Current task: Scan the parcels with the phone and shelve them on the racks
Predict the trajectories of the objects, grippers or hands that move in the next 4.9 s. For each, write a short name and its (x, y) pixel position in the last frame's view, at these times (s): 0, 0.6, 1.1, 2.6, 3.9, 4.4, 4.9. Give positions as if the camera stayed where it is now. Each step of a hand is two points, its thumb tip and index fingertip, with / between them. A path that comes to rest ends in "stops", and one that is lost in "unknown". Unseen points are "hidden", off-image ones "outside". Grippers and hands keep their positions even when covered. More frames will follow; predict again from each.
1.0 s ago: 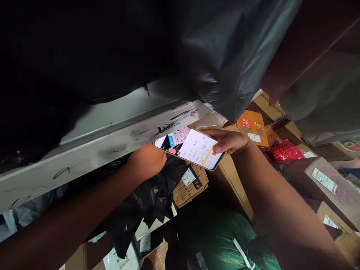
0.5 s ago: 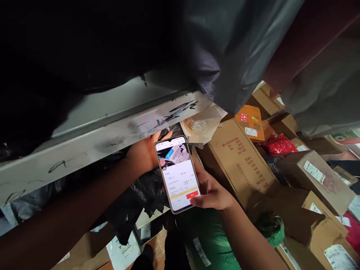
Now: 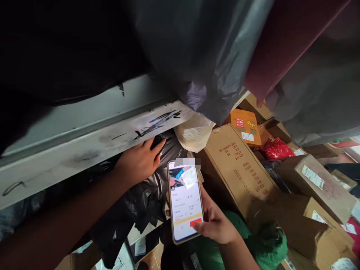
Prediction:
smartphone with lit screen: (185, 200) (190, 206) hidden (339, 234) hidden outside outside
black plastic parcel: (151, 184) (159, 175) (156, 178) hidden hidden hidden (121, 198)

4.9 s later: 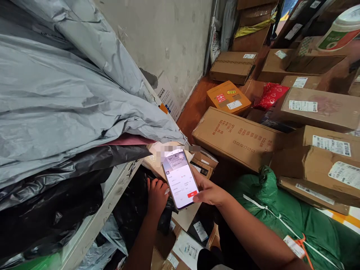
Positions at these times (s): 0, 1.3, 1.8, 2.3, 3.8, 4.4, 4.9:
smartphone with lit screen: (180, 178) (181, 181) (167, 190) (187, 175) (174, 167) (165, 161) (168, 162)
black plastic parcel: (143, 199) hidden (150, 190) (149, 185) hidden (146, 189) (152, 184)
right hand: (194, 203)/(180, 165) (172, 180)/(172, 179) (164, 177)/(162, 176) (186, 174)/(183, 174) (173, 166)/(172, 163) (166, 159)/(163, 153) (168, 159)/(166, 155)

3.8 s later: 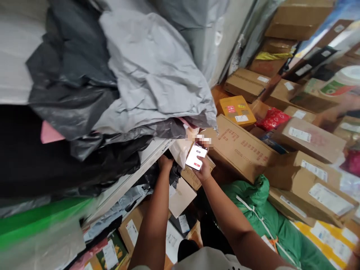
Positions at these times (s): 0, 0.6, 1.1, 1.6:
smartphone with lit screen: (197, 154) (195, 146) (198, 148) (200, 143)
black plastic parcel: hidden (167, 167) (171, 165) (175, 169)
right hand: (197, 153)/(194, 151) (198, 145)/(194, 140) (199, 145)/(197, 142) (203, 137)/(195, 137)

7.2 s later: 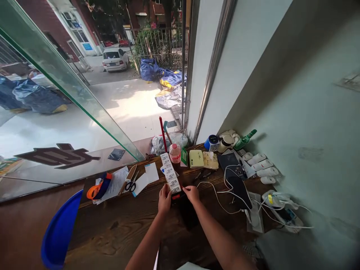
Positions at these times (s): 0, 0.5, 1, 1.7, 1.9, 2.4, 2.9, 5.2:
strip of printed number labels: (170, 173) (170, 173) (169, 176) (160, 175) (165, 176) (166, 171) (168, 169) (141, 206)
black and orange label printer: (177, 193) (177, 193) (171, 198) (172, 197) (172, 197) (174, 196) (173, 194) (176, 189)
black phone with dark screen: (188, 214) (188, 214) (183, 205) hidden hidden hidden hidden hidden
left hand: (170, 191)/(165, 184) (174, 191)/(166, 184) (169, 176)/(170, 176) (161, 196)/(164, 193) (164, 197)/(168, 194) (167, 191)/(168, 186) (166, 193)/(167, 184) (172, 172)/(172, 166)
right hand: (182, 187)/(183, 188) (182, 186)/(184, 185) (182, 215)/(190, 199) (173, 191)/(174, 189) (174, 190)/(175, 184) (174, 184)/(176, 181) (173, 183)/(174, 180) (182, 199)/(182, 197)

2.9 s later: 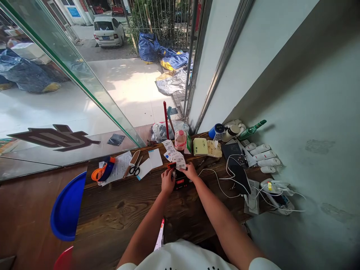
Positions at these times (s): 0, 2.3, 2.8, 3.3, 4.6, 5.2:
strip of printed number labels: (174, 155) (144, 189) stops
black and orange label printer: (179, 178) (183, 174) (181, 170) (181, 170) (183, 172) (183, 174)
white label roll: hidden (180, 154) (189, 184) (187, 182) (183, 170) (183, 170)
black rounded device with white cable: (241, 178) (241, 178) (241, 178) (241, 178) (240, 170) (239, 170)
left hand: (173, 178)/(174, 169) (181, 158)/(180, 153) (192, 174)/(194, 178) (189, 173)/(191, 177) (179, 171)/(179, 169) (178, 172)/(179, 169)
right hand: (180, 169)/(180, 166) (190, 184)/(190, 182) (188, 195)/(188, 177) (189, 190)/(187, 178) (244, 175)/(249, 173) (245, 176)/(249, 175)

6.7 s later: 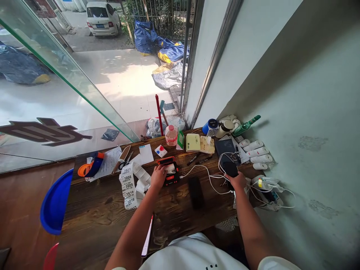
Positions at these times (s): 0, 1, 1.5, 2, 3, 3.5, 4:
black rounded device with white cable: (229, 166) (230, 176) stops
left hand: (166, 171)/(168, 166) (166, 176)/(165, 169) (165, 175)/(169, 167) (167, 172)/(166, 169) (161, 173)/(162, 172) (156, 171)/(157, 168) (161, 175)/(164, 172)
right hand: (231, 171)/(237, 170) (171, 178)/(173, 170) (171, 175)/(173, 167) (168, 172)/(169, 168) (165, 168)/(166, 165) (165, 169)/(166, 167) (169, 175)/(169, 174)

